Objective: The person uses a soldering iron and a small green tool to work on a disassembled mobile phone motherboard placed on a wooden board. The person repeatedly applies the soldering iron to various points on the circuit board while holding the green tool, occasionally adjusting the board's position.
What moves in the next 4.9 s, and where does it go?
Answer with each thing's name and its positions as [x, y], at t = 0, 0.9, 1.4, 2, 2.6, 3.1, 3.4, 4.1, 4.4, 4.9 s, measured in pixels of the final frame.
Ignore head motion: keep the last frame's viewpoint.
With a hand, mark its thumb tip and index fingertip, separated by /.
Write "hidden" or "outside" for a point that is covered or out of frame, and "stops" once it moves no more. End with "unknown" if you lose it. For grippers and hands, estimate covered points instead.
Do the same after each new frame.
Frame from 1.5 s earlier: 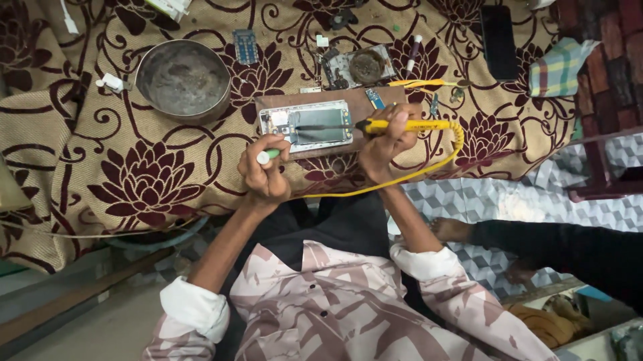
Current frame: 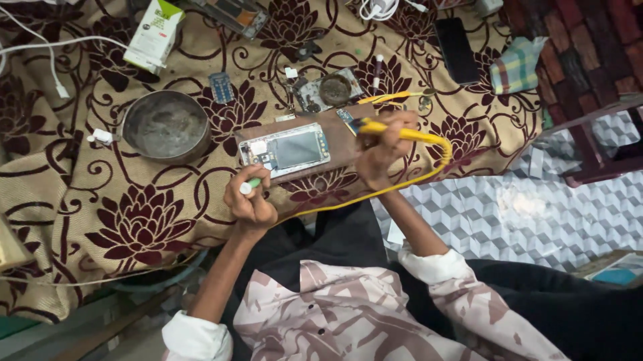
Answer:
yellow soldering iron: [380, 128] [400, 142] [400, 142] [385, 132] [374, 115] [377, 117] [407, 117] [390, 103] [390, 104] [391, 110]
small green screwdriver with white cap: [251, 185] [238, 176] [239, 176] [241, 178] [232, 169] [233, 168] [233, 171] stops
left hand: [252, 181]/[256, 164] [234, 177]/[242, 155] [234, 178]/[241, 155] [235, 179]/[245, 153] [227, 174]/[237, 147] [230, 175]/[238, 150] [229, 175]/[238, 150] [233, 173]/[242, 151] stops
right hand: [394, 120]/[385, 121] [419, 134]/[407, 138] [416, 135]/[404, 140] [391, 116]/[389, 124] [366, 98]/[374, 122] [365, 103]/[369, 125] [412, 104]/[404, 112] [393, 94]/[385, 104] [392, 94]/[384, 103] [397, 99]/[389, 110]

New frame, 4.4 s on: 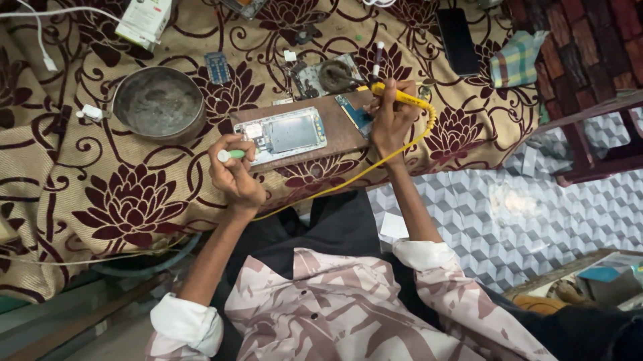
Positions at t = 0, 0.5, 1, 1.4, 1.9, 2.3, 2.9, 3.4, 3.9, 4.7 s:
yellow soldering iron: [390, 93] [390, 100] [394, 99] [393, 101] [401, 97] [396, 99] [398, 97] [397, 103] [401, 110] [408, 136]
right hand: [392, 83]/[383, 92] [397, 88]/[388, 99] [398, 88]/[390, 95] [401, 87]/[391, 94] [409, 87]/[397, 95] [404, 87]/[393, 96] [404, 88]/[394, 96] [405, 93]/[396, 97] [422, 102]/[395, 106] [426, 124]/[408, 132]

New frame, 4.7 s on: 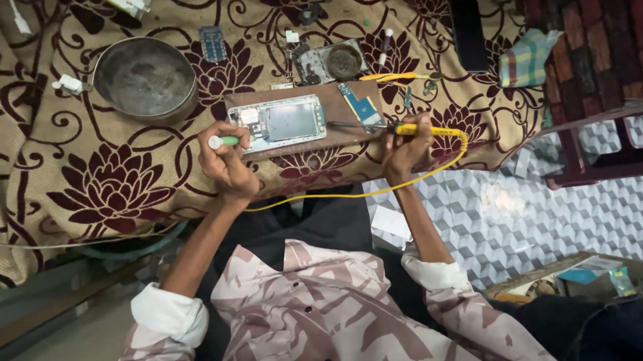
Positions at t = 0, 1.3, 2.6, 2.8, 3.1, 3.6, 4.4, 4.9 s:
yellow soldering iron: [410, 129] [403, 120] [391, 118] [382, 100] [379, 100] [374, 72] [366, 83] [373, 88]
right hand: [430, 119]/[410, 125] [416, 112]/[401, 117] [402, 103]/[392, 115] [383, 94]/[380, 93] [374, 86]/[378, 106] [365, 52]/[371, 75] [344, 75]/[358, 80] [365, 70]/[368, 89]

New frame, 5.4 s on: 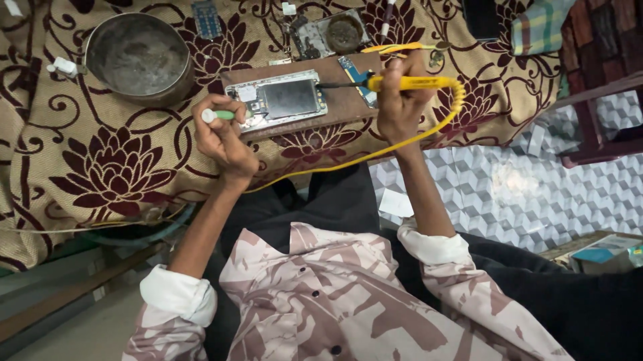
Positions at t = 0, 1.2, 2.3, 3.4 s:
yellow soldering iron: [390, 83] [383, 54] [416, 56] [419, 64]
right hand: [394, 62]/[392, 78] [380, 37]/[382, 60] [418, 44]/[412, 53] [423, 49]/[414, 56]

